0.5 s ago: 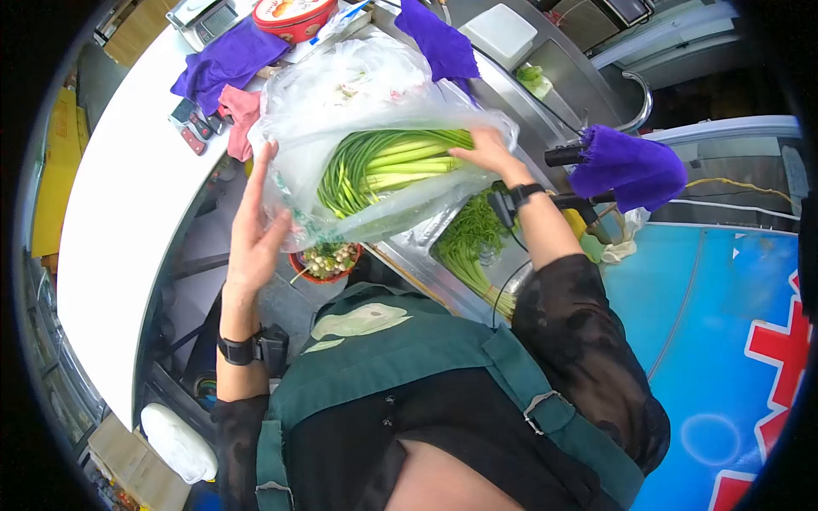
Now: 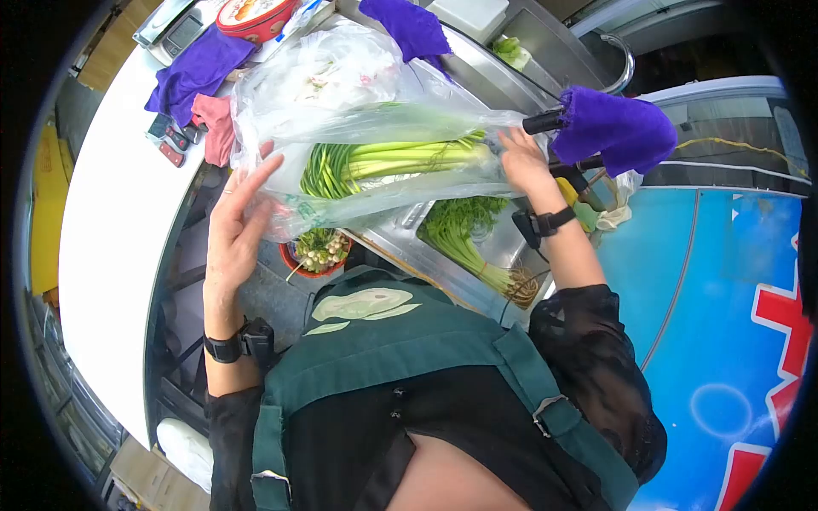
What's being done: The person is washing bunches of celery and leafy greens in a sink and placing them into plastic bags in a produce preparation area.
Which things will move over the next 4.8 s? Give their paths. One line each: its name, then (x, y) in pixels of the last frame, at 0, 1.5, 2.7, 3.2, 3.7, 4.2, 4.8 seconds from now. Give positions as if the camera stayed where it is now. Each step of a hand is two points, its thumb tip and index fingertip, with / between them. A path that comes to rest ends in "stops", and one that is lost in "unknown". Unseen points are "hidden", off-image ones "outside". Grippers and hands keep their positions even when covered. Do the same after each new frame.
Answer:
translucent plastic bag with green print: (377, 166) (402, 165) (378, 173) (340, 229) (306, 204) (306, 202) (395, 168)
bunch of leafy celery: (470, 243) (531, 249) (570, 245) (495, 177) (413, 138) (409, 147) (370, 139)
left hand: (262, 210)/(281, 160) (298, 189)/(290, 150) (248, 151)/(235, 133) (298, 225)/(307, 128) (262, 153)/(255, 56) (257, 205)/(227, 86) (323, 213)/(307, 47)
right hand: (510, 158)/(505, 140) (559, 263)/(522, 260) (615, 246)/(601, 220) (428, 167)/(462, 133) (406, 227)/(401, 194) (441, 210)/(432, 199) (349, 208)/(344, 185)

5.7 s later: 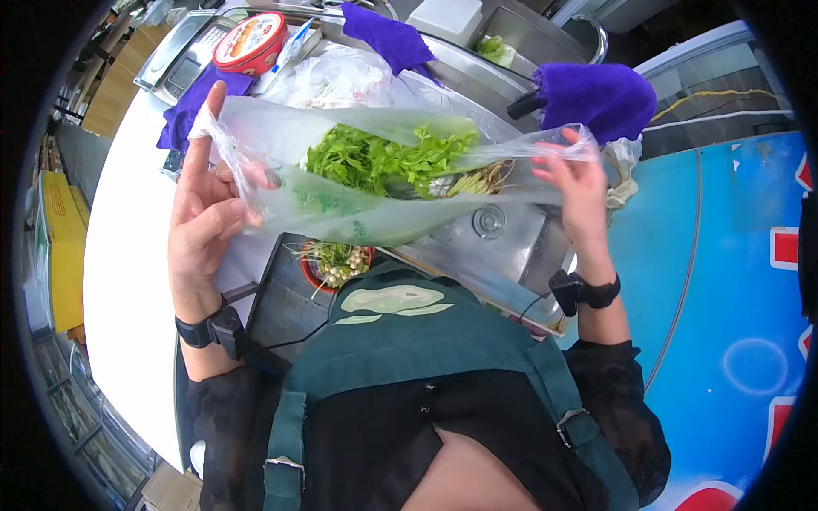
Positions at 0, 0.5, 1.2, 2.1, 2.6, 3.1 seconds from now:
translucent plastic bag with green print: (383, 185) (390, 188) (377, 166) (335, 198) (327, 182) (371, 138)
bunch of leafy celery: (396, 164) (390, 162) (370, 162) (307, 181) (321, 192) (377, 145)
bunch of green onions: (432, 151) (469, 154) (441, 166) hidden hidden hidden
left hand: (236, 206)/(225, 104) (189, 179)/(199, 88) (194, 248)/(220, 196) (193, 248)/(185, 179) (161, 107)/(156, 14) (238, 121)/(207, 16)
right hand: (554, 152)/(569, 127) (648, 139)/(635, 97) (573, 204)/(578, 141) (480, 299)/(461, 282) outside outside

